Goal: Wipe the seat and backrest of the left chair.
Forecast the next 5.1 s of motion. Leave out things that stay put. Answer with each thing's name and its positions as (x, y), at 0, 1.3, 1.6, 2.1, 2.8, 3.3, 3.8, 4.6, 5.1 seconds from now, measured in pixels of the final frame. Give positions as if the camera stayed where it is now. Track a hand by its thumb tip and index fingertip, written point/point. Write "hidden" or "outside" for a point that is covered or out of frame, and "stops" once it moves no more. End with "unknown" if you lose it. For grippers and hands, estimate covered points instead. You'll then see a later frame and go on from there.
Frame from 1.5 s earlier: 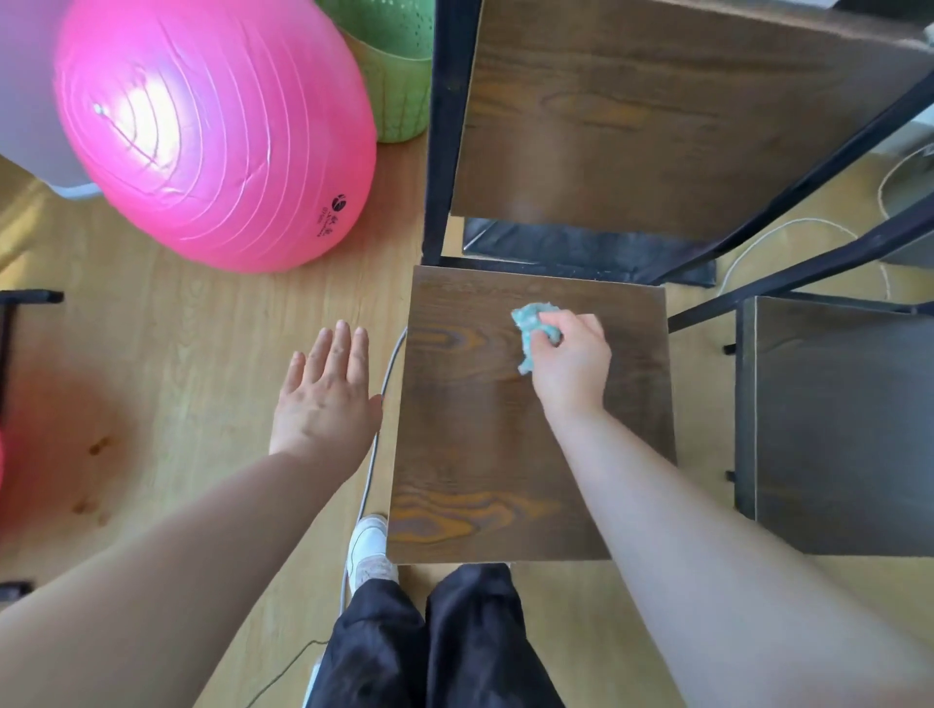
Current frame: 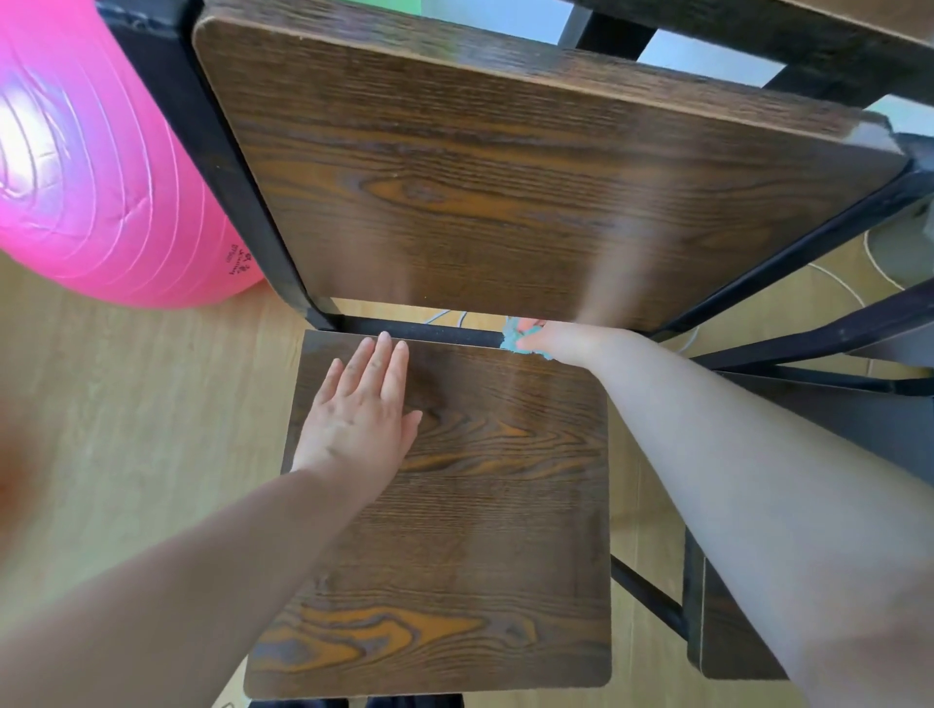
crumpled light blue cloth: (521, 339) (355, 322) (362, 309) (398, 365) (385, 384) (269, 585) (533, 497) (539, 648) (417, 660)
left hand: (417, 397)/(395, 330) (299, 428)/(259, 361) (290, 442)/(248, 373) (286, 475)/(244, 396) (239, 509)/(193, 431) (210, 542)/(166, 463) (299, 590)/(284, 510) (265, 652)/(262, 567) (241, 675)/(236, 588)
right hand: (511, 349)/(512, 337) (360, 314)/(339, 308) (359, 301)/(367, 290) (410, 369)/(407, 340) (391, 382)/(393, 345) (283, 599)/(260, 584) (553, 508)/(541, 483) (550, 678)/(545, 642) (427, 694)/(421, 657)

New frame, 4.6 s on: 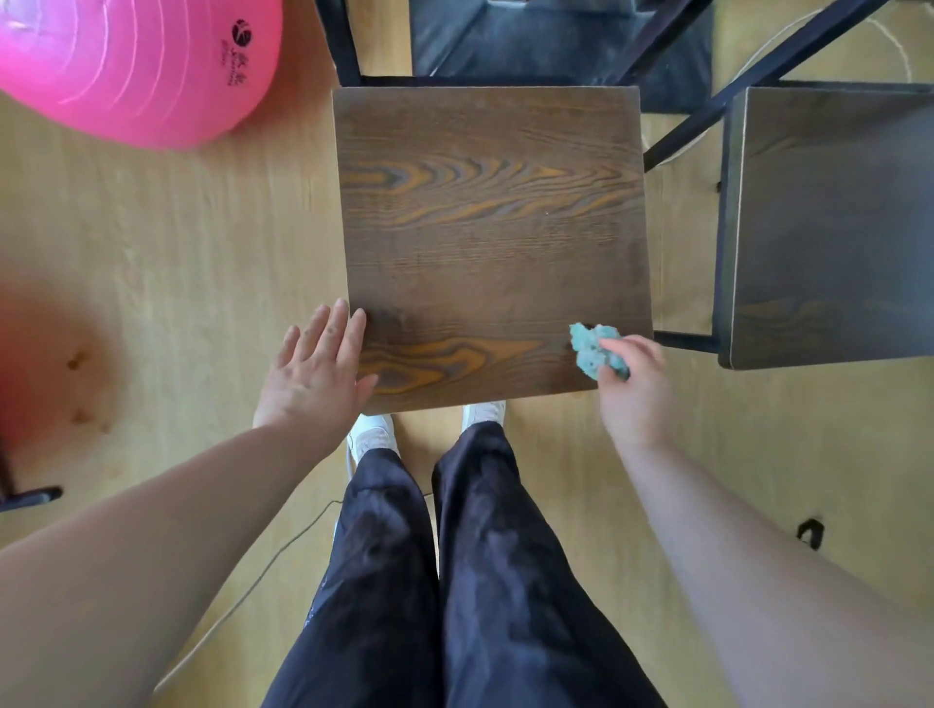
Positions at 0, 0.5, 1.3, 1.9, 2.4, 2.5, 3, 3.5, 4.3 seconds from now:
crumpled light blue cloth: (595, 350) (494, 376) (234, 299) hidden hidden hidden hidden hidden outside
left hand: (372, 366)/(351, 303) (357, 385)/(334, 322) (155, 342)/(63, 266) unknown
right hand: (607, 368)/(600, 345) (507, 396)/(496, 373) (252, 319)/(231, 285) unknown

